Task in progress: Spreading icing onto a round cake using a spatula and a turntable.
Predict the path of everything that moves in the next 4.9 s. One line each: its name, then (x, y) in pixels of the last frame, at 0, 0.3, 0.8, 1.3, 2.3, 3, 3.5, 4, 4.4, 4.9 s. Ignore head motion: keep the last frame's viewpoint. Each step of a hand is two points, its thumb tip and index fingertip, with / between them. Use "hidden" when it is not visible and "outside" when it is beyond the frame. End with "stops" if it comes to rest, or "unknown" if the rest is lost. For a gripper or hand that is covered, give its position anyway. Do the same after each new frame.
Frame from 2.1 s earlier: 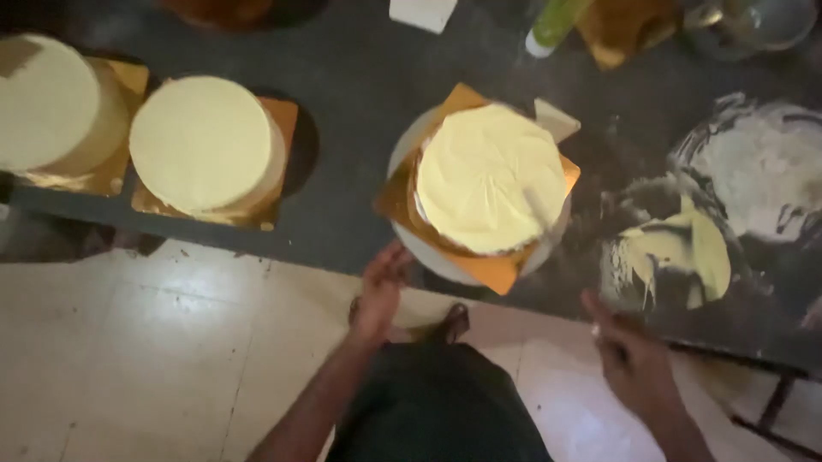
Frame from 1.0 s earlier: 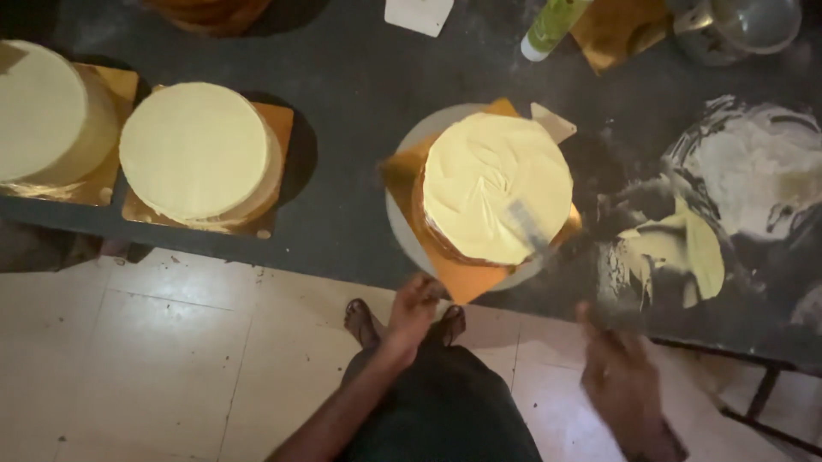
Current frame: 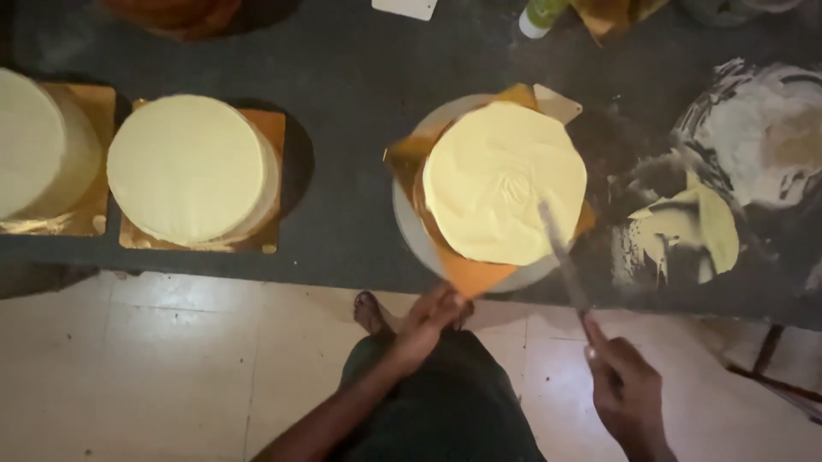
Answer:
metal icing spatula: (574, 285) (573, 287) (567, 289) (558, 298) (513, 293) (573, 264) (560, 283) (556, 290) (606, 286) (535, 226)
round yellow iced cake on gold board: (501, 186) (505, 187) (500, 186) (499, 191) (497, 188) (496, 190) (502, 180) (492, 180) (485, 176) (482, 179)
left hand: (446, 293)/(454, 287) (380, 216)/(400, 213) (398, 251)/(421, 249) (413, 267)/(414, 246) (423, 310)/(434, 263) (391, 237)/(406, 237) (395, 242)/(413, 237) (436, 287)/(437, 255) (424, 274)/(428, 252) (446, 282)/(453, 263)
right hand: (589, 359)/(589, 324) (590, 357)/(592, 323) (588, 359)/(587, 323) (579, 368)/(580, 332) (562, 345)/(550, 307) (593, 327)/(594, 293) (582, 344)/(582, 309) (576, 356)/(576, 319) (602, 356)/(617, 313) (560, 291)/(548, 246)

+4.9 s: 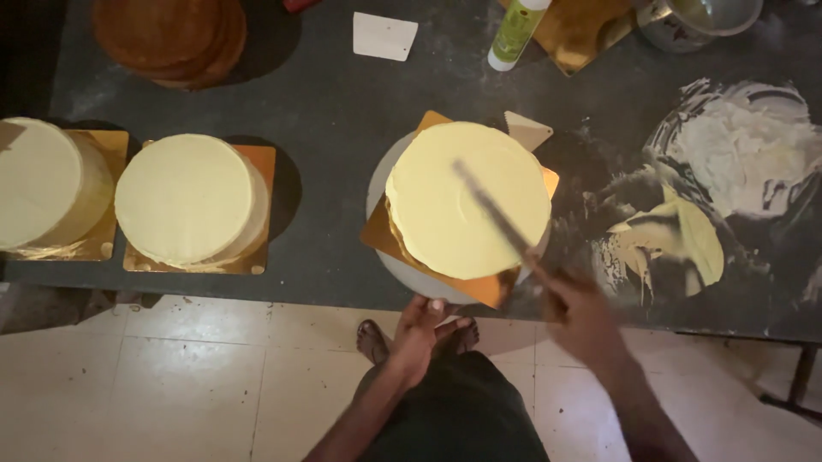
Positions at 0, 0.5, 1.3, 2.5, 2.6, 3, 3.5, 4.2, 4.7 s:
metal icing spatula: (516, 240) (628, 299) (721, 273) (664, 296) (665, 298) (649, 309) (689, 318) (676, 303) (598, 301)
round yellow iced cake on gold board: (466, 201) (469, 208) (426, 186) (441, 164) (434, 164) (438, 171) (475, 163) (480, 162) (483, 158)
round grey cake turntable: (457, 213) (463, 219) (429, 195) (438, 176) (431, 176) (436, 182) (472, 174) (478, 174) (480, 170)
left hand: (438, 298)/(446, 281) (428, 291)/(430, 274) (349, 229)/(355, 232) (417, 253)/(411, 254) (414, 251)/(410, 252) (398, 245)/(396, 242) (395, 238)/(406, 243) (408, 238)/(408, 245) (419, 242)/(420, 247)
right hand: (547, 301)/(529, 258) (627, 364)/(630, 326) (717, 306)/(715, 279) (664, 340)/(661, 318) (665, 334)/(662, 310) (649, 332)/(639, 311) (675, 350)/(689, 329) (677, 360)/(690, 333) (600, 339)/(608, 309)

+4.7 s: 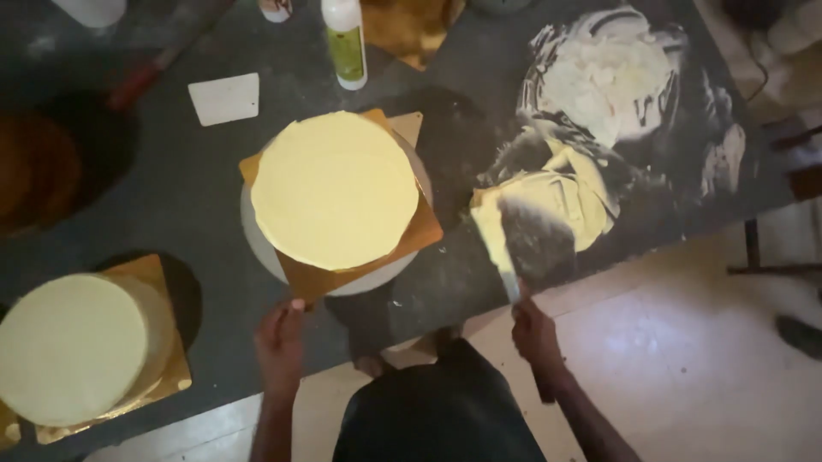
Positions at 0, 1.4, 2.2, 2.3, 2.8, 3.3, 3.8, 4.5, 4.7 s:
metal icing spatula: (511, 280) (499, 326) (474, 279) (465, 308) (519, 276) (525, 324) (606, 273) (594, 262) (557, 303)
left hand: (297, 302)/(306, 302) (313, 304)/(323, 303) (320, 300)/(329, 305) (319, 302)/(328, 306) (309, 299)/(316, 303) (293, 299)/(299, 300) (282, 291)/(288, 301) (281, 293)/(286, 296) (283, 290)/(286, 293)
right hand: (523, 316)/(522, 284) (532, 371)/(520, 342) (495, 313)/(492, 285) (482, 332)/(480, 306) (543, 345)/(534, 301) (555, 356)/(545, 359) (621, 321)/(620, 297) (600, 325)/(597, 289) (584, 351)/(580, 322)

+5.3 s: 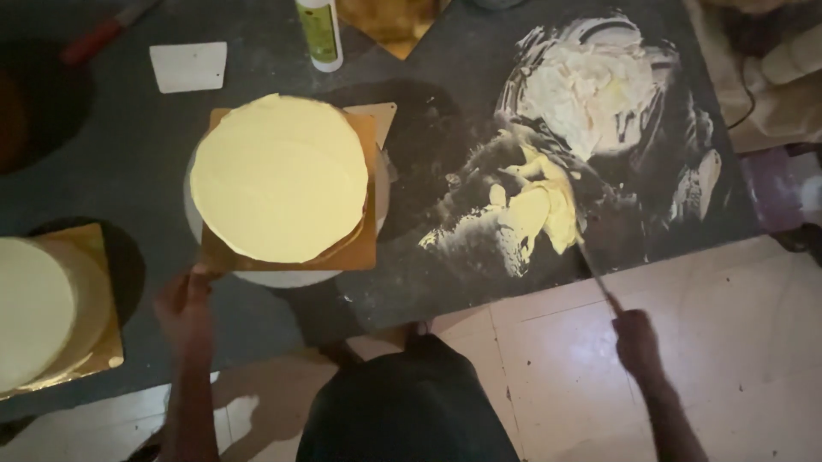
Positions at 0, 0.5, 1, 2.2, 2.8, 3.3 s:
metal icing spatula: (601, 282) (552, 277) (518, 290) (504, 311) (507, 299) (526, 297)
left hand: (199, 271)/(209, 273) (204, 270)/(214, 273) (203, 262)/(213, 277) (262, 306)/(266, 275) (287, 295)/(288, 276) (283, 295)/(283, 270)
right hand: (618, 324)/(613, 318) (551, 334)/(551, 302) (533, 322)/(522, 334) (518, 337)/(513, 336) (530, 345)/(522, 331) (548, 328)/(532, 304)

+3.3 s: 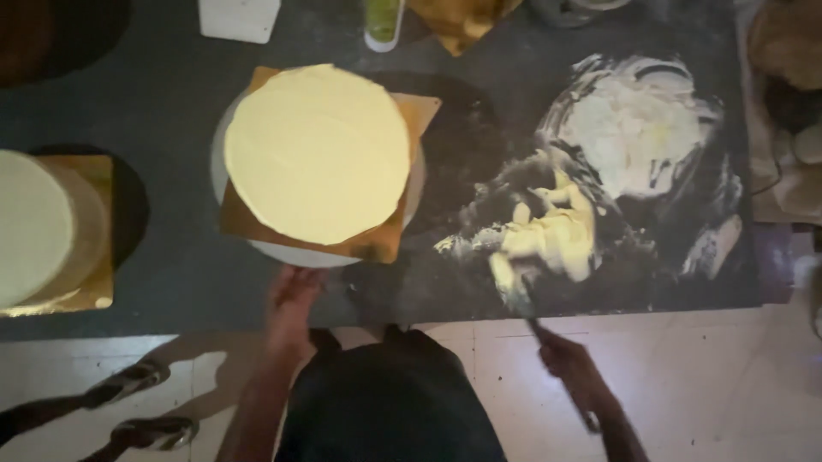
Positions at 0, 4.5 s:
round yellow iced cake on gold board: (319, 157) (334, 164)
left hand: (305, 276)/(306, 250) (272, 257)/(279, 239)

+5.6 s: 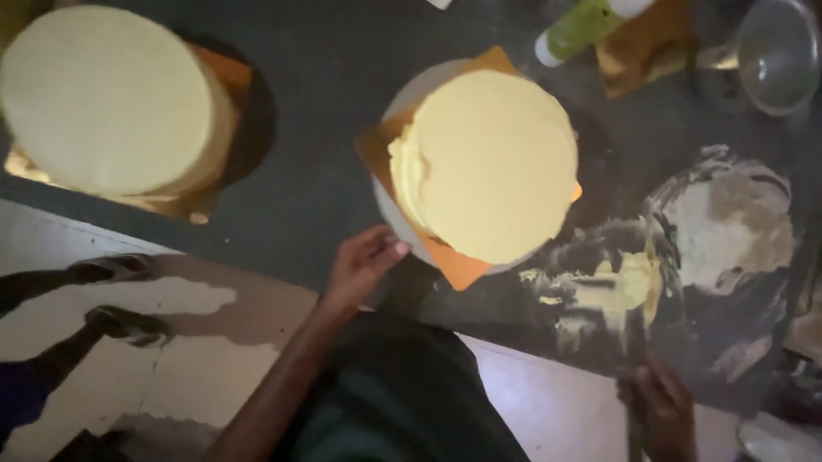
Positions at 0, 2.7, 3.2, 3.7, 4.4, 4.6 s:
metal icing spatula: (636, 353) hidden (510, 110) (510, 136) (508, 177) (507, 189)
round yellow iced cake on gold board: (484, 167) (482, 160) (465, 159) (467, 159) (470, 156) (491, 156)
round grey cake turntable: (471, 168) (461, 166) (450, 168) (450, 167) (452, 163) (473, 163)
left hand: (403, 250)/(403, 237) (424, 214)/(428, 210) (418, 207)/(416, 178) (414, 192)/(413, 168) (412, 182)/(411, 158) (412, 165)/(416, 140)

